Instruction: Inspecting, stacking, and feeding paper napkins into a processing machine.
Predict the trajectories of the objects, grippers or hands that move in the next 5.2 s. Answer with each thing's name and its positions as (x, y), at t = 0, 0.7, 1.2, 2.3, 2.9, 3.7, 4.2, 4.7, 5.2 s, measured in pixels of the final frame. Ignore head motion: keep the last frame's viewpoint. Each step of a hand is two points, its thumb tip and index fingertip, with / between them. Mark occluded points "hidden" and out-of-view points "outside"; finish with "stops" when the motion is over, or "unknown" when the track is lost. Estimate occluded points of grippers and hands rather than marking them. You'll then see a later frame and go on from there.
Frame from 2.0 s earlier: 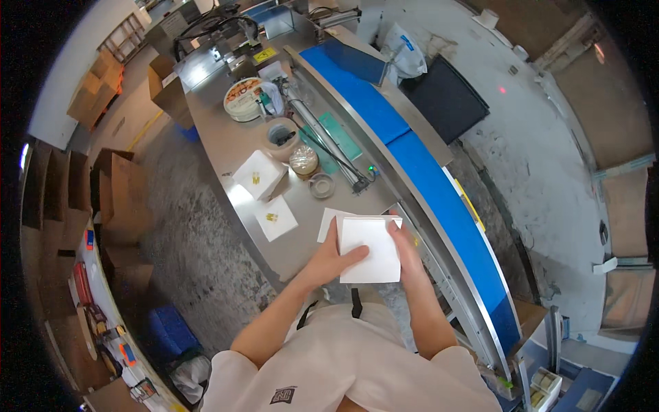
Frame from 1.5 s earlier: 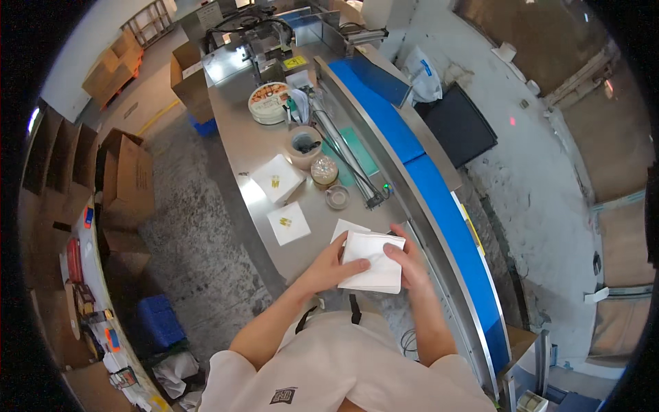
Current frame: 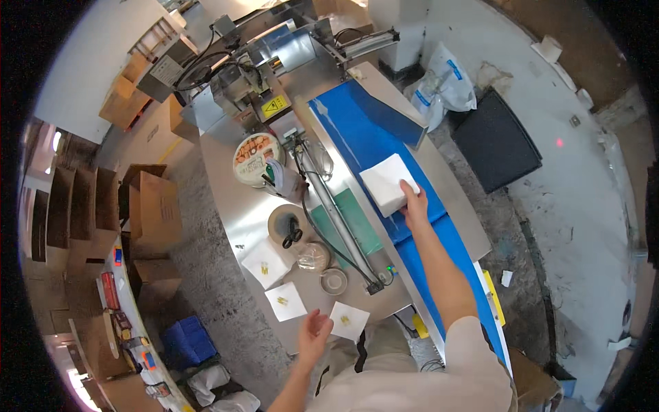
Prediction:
neat white napkin stack: (389, 184) (319, 116) (319, 116) hidden hidden hidden hidden hidden hidden
rumpled white napkin stack: (268, 264) (268, 264) (268, 264) (247, 267) outside outside outside outside outside
left hand: (333, 322)/(322, 310) (295, 316)/(297, 314) (280, 292)/(278, 286) (248, 269)/(255, 264) outside outside outside outside outside
right hand: (407, 183)/(418, 182) (431, 260)/(426, 255) (415, 392)/(417, 384) outside outside outside outside outside outside

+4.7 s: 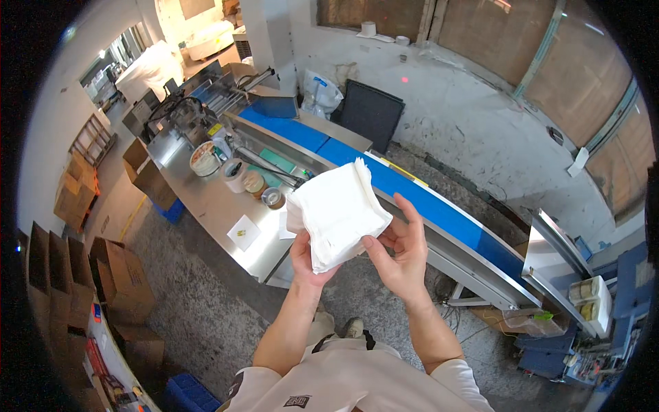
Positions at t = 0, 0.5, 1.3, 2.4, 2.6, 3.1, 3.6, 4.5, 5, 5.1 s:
rumpled white napkin stack: (338, 213) (308, 197) (262, 177) (257, 162) (255, 166) (235, 183) (240, 221) (243, 234) (253, 229) (253, 229)
white napkin with gold logo: hidden hidden hidden hidden hidden (235, 157) (275, 162) (345, 241) (403, 281) (426, 292)
left hand: (300, 230)/(329, 208) (284, 215)/(306, 197) (249, 197)/(268, 181) (242, 184)/(266, 165) (241, 189)/(265, 171) (234, 197)/(251, 175) (232, 230)/(241, 223) (243, 236)/(232, 238) (400, 282)/(399, 275) (421, 291)/(417, 285)
right hand: (368, 240)/(399, 197) (336, 212)/(357, 176) (278, 176)/(289, 152) (272, 162)/(278, 146) (270, 163)/(270, 153) (249, 160)/(246, 159) (300, 147)/(298, 148) (377, 238)/(373, 236) (432, 280)/(427, 275) (440, 292)/(440, 284)

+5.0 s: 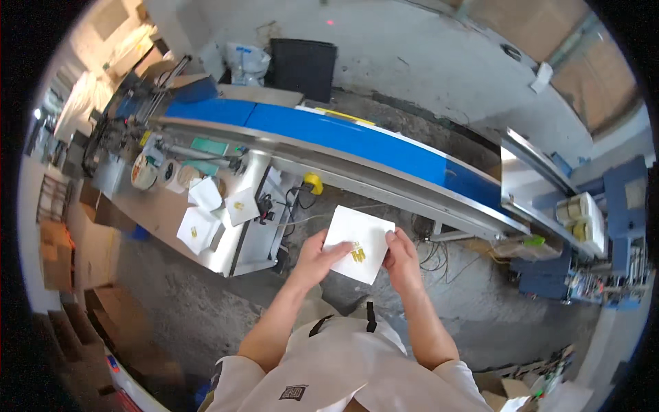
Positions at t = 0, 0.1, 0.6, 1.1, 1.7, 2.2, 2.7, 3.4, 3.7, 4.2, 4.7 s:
white napkin with gold logo: (357, 244) (387, 252) (481, 292) (508, 298) (551, 269) hidden hidden hidden hidden hidden hidden
tape-wrapped cylindrical weight: (565, 211) (565, 211) (565, 211) (565, 211) (565, 211) (565, 211) (570, 201) (571, 217) (573, 221) (577, 220) (592, 209)
white napkin stack with gold logo: hidden hidden hidden hidden hidden hidden (580, 199) (580, 205) (579, 206) (576, 204) (564, 190)
left hand: (353, 247)/(352, 238) (380, 253)/(375, 245) (487, 287)/(478, 283) (501, 283)/(497, 284) (528, 259)/(528, 255) (574, 220)/(569, 214) (581, 193)/(572, 190) (589, 201)/(577, 190) (588, 204)/(579, 188) (584, 199)/(577, 191) (571, 183)/(565, 174)
right hand: (391, 236)/(384, 231) (403, 248)/(402, 238) (495, 285)/(487, 281) (515, 308)/(514, 304) (553, 279)/(552, 277) (561, 259)/(557, 257) (591, 239)/(591, 232) (570, 224)/(577, 207) (572, 227)/(578, 212) (571, 228)/(578, 211) (583, 209)/(586, 199)

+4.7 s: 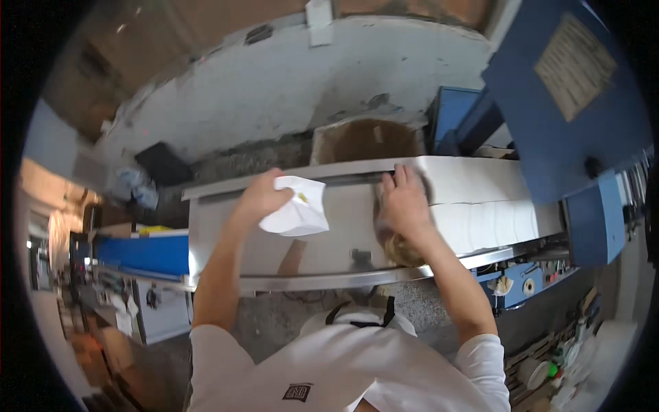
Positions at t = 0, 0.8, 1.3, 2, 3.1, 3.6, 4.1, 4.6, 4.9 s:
white napkin stack with gold logo: (295, 206) (316, 198) (323, 177) (331, 146) (351, 115) (302, 120) (307, 227) (305, 221) (308, 228)
left hand: (290, 191)/(285, 179) (314, 177)/(325, 184) (327, 176)/(331, 160) (328, 146)/(334, 132) (336, 103)/(334, 97) (297, 119)/(293, 102) (304, 244)/(284, 222) (310, 240)/(304, 221) (300, 224)/(298, 227)
right hand: (386, 202)/(388, 178) (340, 163)/(320, 185) (348, 145)/(330, 164) (340, 141)/(345, 139) (389, 102)/(384, 105) (384, 113)/(381, 121) (325, 258)/(333, 224) (311, 250)/(318, 217) (312, 234)/(321, 230)

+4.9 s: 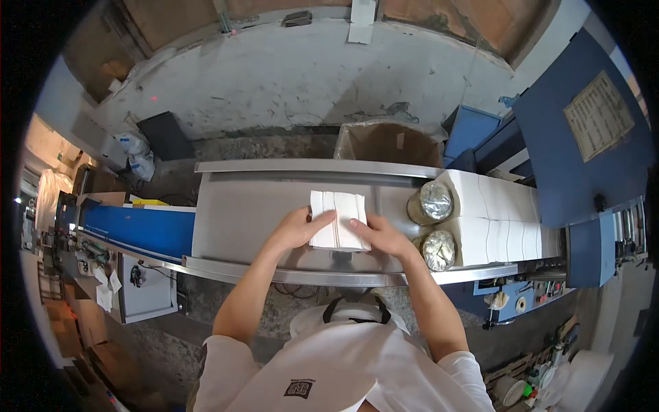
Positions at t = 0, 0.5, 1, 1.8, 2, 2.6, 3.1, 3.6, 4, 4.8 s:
white napkin stack with gold logo: (339, 220) (328, 208) (338, 208) (337, 204) (336, 204) (326, 204) (314, 204) (312, 209) (314, 212) (331, 219)
left hand: (335, 215)/(327, 218) (324, 209)/(322, 201) (332, 235)/(316, 201) (332, 234)/(320, 207) (328, 232)/(319, 208) (329, 234)/(310, 206) (312, 228)/(290, 204) (296, 235)/(280, 207) (310, 196)/(310, 196) (335, 261)/(324, 210)
right hand: (350, 227)/(353, 224) (345, 216)/(343, 205) (348, 206)/(361, 195) (347, 214)/(359, 193) (343, 223)/(362, 189) (332, 225)/(365, 187) (314, 222)/(347, 190) (323, 252)/(338, 206) (318, 246)/(337, 197) (342, 253)/(358, 205)

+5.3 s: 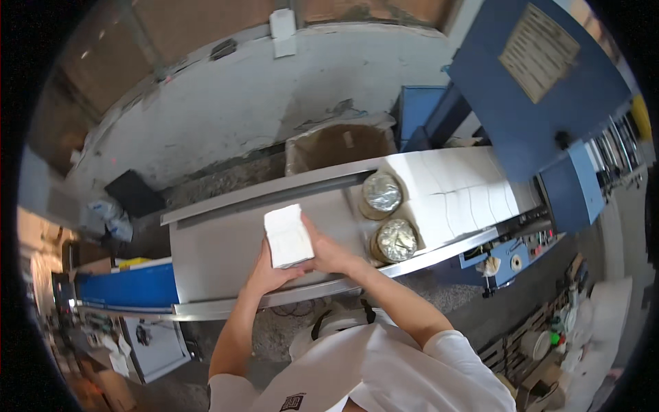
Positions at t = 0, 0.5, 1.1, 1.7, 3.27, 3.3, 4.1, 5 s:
tape-wrapped cylindrical weight: (380, 195) (380, 195) (381, 189) (365, 216) (399, 181) stops
white napkin stack with gold logo: (288, 237) (284, 241) (239, 245) stops
thick white napkin stack: hidden (400, 171) (400, 171) (402, 180) (320, 218) (319, 217) (324, 225) (317, 218)
left hand: (306, 270)/(284, 229) (268, 242)/(271, 230) (217, 221)/(201, 208) (419, 163)/(396, 156) (312, 199)/(311, 202) (310, 198)/(312, 201) (289, 207)/(308, 229) (309, 212)/(311, 205)
right hand: (303, 268)/(306, 213) (294, 286)/(278, 241) (371, 209)/(369, 174) (340, 228)/(350, 200) (338, 182)/(325, 196) (336, 181)/(324, 195) (329, 206)/(334, 224) (338, 193)/(331, 191)

